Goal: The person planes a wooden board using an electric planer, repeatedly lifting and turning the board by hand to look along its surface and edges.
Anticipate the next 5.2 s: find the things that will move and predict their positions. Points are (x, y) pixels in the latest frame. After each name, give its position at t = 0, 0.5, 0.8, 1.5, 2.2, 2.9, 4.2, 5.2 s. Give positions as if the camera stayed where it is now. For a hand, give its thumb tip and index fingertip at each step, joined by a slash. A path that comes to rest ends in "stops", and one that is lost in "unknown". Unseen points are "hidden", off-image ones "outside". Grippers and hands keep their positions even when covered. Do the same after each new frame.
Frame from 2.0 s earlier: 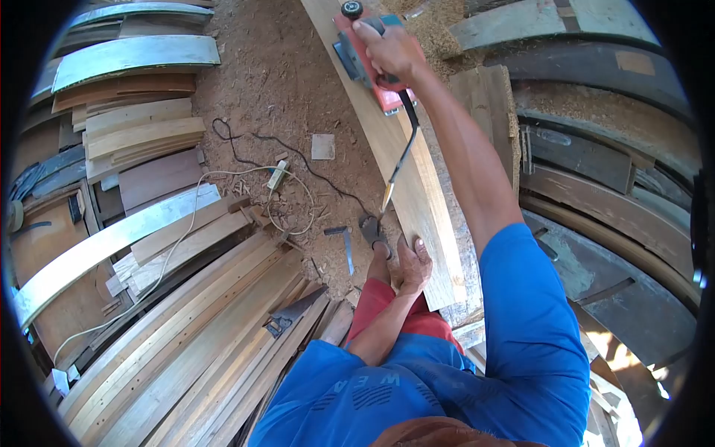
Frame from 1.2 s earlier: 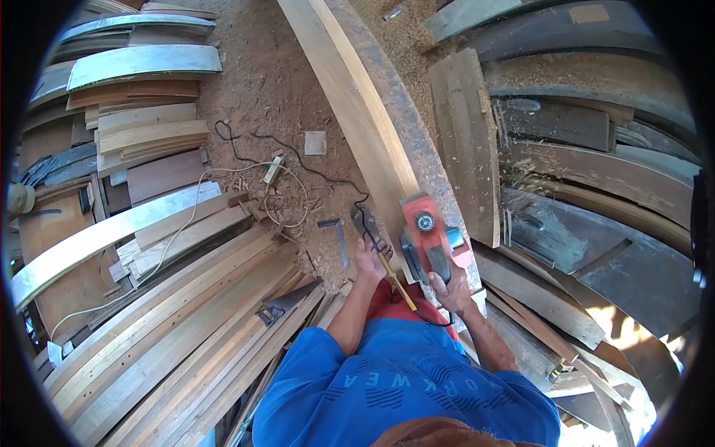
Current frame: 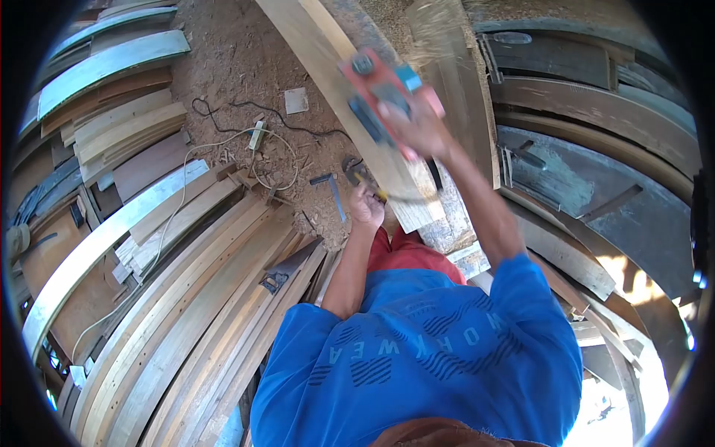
red and teal electric planer: (388, 103) (410, 146) (382, 79) (456, 214) (387, 127) outside outside outside
long pale wooden board: (341, 84) (341, 84) (341, 84) (341, 84) (333, 60) (332, 58) (332, 49) (342, 61)
black power cord with yellow tape: (377, 190) (380, 232) (378, 200) (441, 274) (413, 241) (287, 58) (263, 19) (261, 23)
left hand: (360, 182)/(370, 174) (349, 206)/(355, 204) (350, 186)/(319, 177) (358, 134)/(309, 118) (409, 250)/(411, 229) (384, 129)/(347, 124) (340, 74)/(309, 76) (317, 65)/(307, 71)
right hand: (381, 111)/(386, 96) (410, 163)/(413, 143) (376, 63)/(380, 77) (463, 244)/(460, 224) (390, 139)/(398, 149) outside outside outside

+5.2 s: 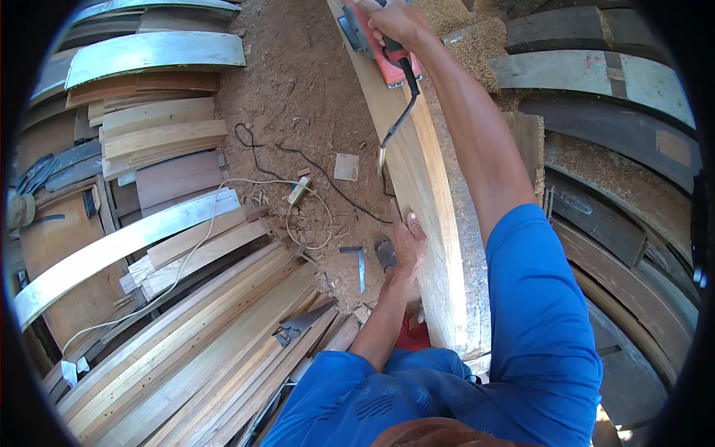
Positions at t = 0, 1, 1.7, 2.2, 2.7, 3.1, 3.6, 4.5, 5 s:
red and teal electric planer: (380, 36) (445, 195) (459, 313) (430, 274) (481, 342) (488, 370) (480, 368) (479, 380) (479, 380)
long pale wooden board: (411, 156) (402, 151) (402, 151) (405, 136) (418, 168) (359, 181) (371, 158) (380, 169) (397, 151)
black power cord with yellow tape: (381, 160) (416, 326) (430, 367) (431, 375) (434, 392) (447, 393) (443, 381) hidden hidden
left hand: (412, 211)/(395, 200) (384, 283)/(387, 282) (387, 288)/(397, 282) (409, 306)/(428, 308) (436, 329)/(430, 317) (403, 343)/(391, 333) (418, 339)/(403, 329) (403, 432)/(433, 404) outside
right hand: (364, 10)/(387, 29) (442, 203)/(442, 199) (460, 327)/(458, 324) (426, 277)/(430, 261) (493, 334)/(485, 327) (485, 375)/(483, 374) (479, 374)/(475, 375) outside/(434, 435) unknown

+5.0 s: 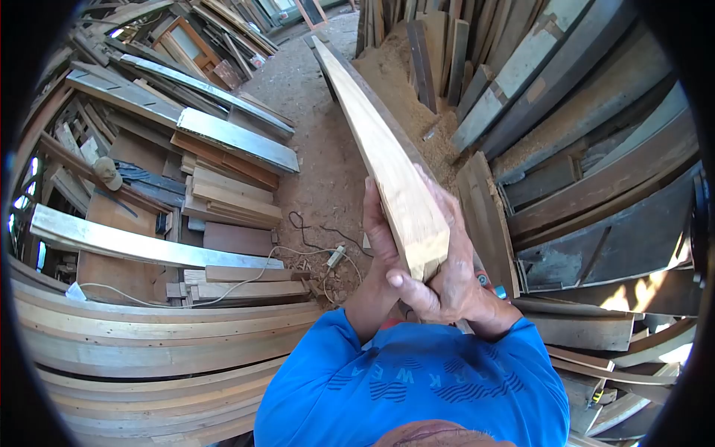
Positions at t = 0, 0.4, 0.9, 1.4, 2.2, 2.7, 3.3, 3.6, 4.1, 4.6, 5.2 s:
red and teal electric planer: (487, 285) (487, 285) (487, 285) (487, 285) (487, 285) (487, 285) (487, 285) (487, 285) (481, 297) (492, 310) (434, 263)
long pale wooden board: (385, 156) (397, 126) (396, 136) (392, 153) (396, 142) (384, 162) (384, 181) (386, 186) (396, 206) (408, 211) (409, 206)
black power cord with yellow tape: hidden hidden hidden hidden hidden hidden hidden hidden hidden (453, 334) (429, 339)
left hand: (366, 184)/(409, 168) (339, 155)/(392, 131) (334, 160)/(386, 138) (334, 179)/(385, 161) (325, 179)/(377, 158) (338, 206)/(378, 204) (362, 236)/(398, 232) (403, 274)/(407, 269) (407, 275)/(412, 283) (437, 286)/(427, 302) (430, 344)/(432, 340)
right hand: (392, 275)/(428, 177) (367, 249)/(398, 148) (360, 258)/(394, 157) (357, 281)/(394, 187) (345, 275)/(383, 180) (363, 298)/(387, 223) (383, 318)/(399, 249) (417, 292)/(421, 277) (484, 308)/(496, 294) (496, 306)/(498, 307) (436, 269)/(437, 278)

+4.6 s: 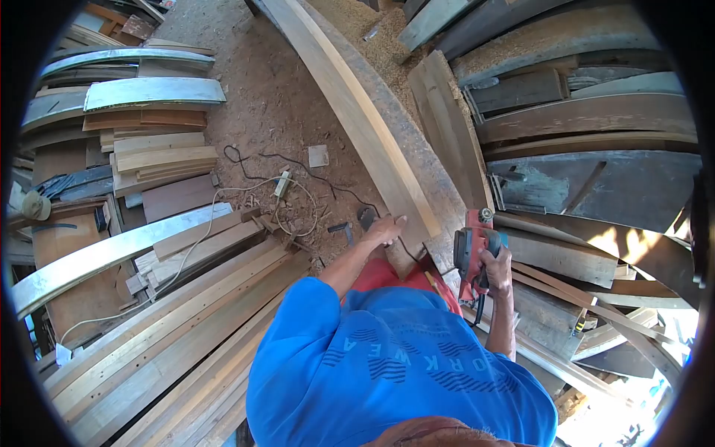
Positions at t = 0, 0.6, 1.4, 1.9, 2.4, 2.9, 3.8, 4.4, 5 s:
red and teal electric planer: (477, 253) (393, 187) (326, 75) (416, 180) (298, 26) (284, 16) (286, 44) outside (318, 18)
long pale wooden board: (355, 123) (355, 116) (366, 136) (366, 136) (366, 136) (352, 101) (308, 21) stops
black power cord with yellow tape: (433, 282) (404, 275) (367, 205) (393, 259) (309, 91) (307, 74) (313, 185) (290, 43) (322, 83)
left hand: (404, 217)/(395, 234) (405, 281)/(406, 276) (357, 225)/(353, 223) (375, 248)/(371, 236) (346, 125)/(345, 125) (344, 112)/(335, 112) (250, 174)/(264, 170) (273, 96)/(280, 98) (297, 50)/(295, 54)
right hand: (481, 248)/(482, 246) (403, 207)/(405, 215) (335, 79)/(346, 92) (424, 210)/(428, 206) (319, 39)/(329, 54) (295, 14)/(303, 26) (310, 72)/(320, 80) (273, 6)/(283, 16) (337, 47)/(345, 49)

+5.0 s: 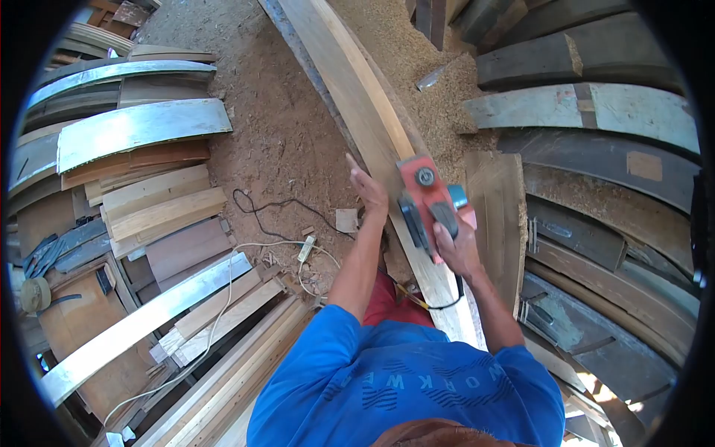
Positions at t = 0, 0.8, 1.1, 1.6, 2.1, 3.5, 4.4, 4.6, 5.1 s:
red and teal electric planer: (431, 208) (359, 59) (438, 206) (386, 103) (333, 16) (343, 28) (375, 144) (333, 62) (380, 102)
black power cord with yellow tape: (411, 296) (393, 188) (423, 279) (391, 220) (362, 128) (368, 151) (398, 242) (361, 156) (383, 202)
left hand: (356, 167)/(346, 155) (368, 157)/(355, 146) (364, 158)/(352, 150) (339, 129)/(340, 130) (339, 130)/(349, 138) (340, 128)/(347, 141) (334, 136)/(341, 124) (340, 134)/(342, 131) (340, 132)/(345, 138)
right hand: (436, 227)/(439, 215) (351, 43)/(356, 57) (441, 233)/(447, 204) (387, 102)/(389, 108) outside/(330, 11) (325, 12)/(339, 23) (377, 155)/(380, 150) (318, 47)/(331, 58) (376, 99)/(382, 101)

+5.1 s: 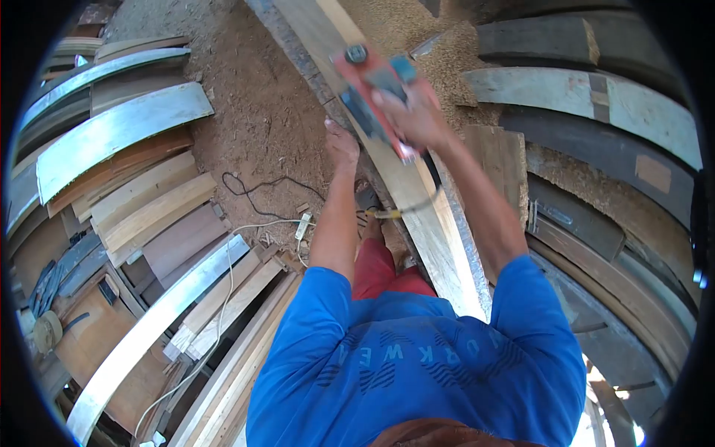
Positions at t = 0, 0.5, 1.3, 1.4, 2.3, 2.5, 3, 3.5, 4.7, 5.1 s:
red and teal electric planer: (378, 98) (454, 224) outside outside (497, 330) (491, 354) (479, 375) (496, 357) (480, 349) (480, 349)
long pale wooden board: (402, 168) (402, 168) (402, 168) (402, 168) (422, 211) (430, 236) (428, 253) (427, 257) (407, 299) (434, 416)
black power cord with yellow tape: (385, 213) (436, 288) (355, 80) (358, 80) (454, 367) (450, 375) (440, 393) (470, 387) hidden hidden
left hand: (330, 119)/(336, 122) (345, 133)/(342, 128) (349, 136)/(336, 130) (347, 135)/(337, 130) (445, 256)/(449, 231) (468, 307)/(481, 289) (457, 315)/(468, 301) (426, 336)/(422, 318) (426, 366)/(446, 354) outside
right hand: (373, 97)/(379, 94) (459, 255)/(462, 233) outside outside (506, 338)/(498, 337) (501, 361)/(493, 361) (489, 383)/(482, 385) (493, 373)/(497, 364) (439, 390)/(454, 374) outside

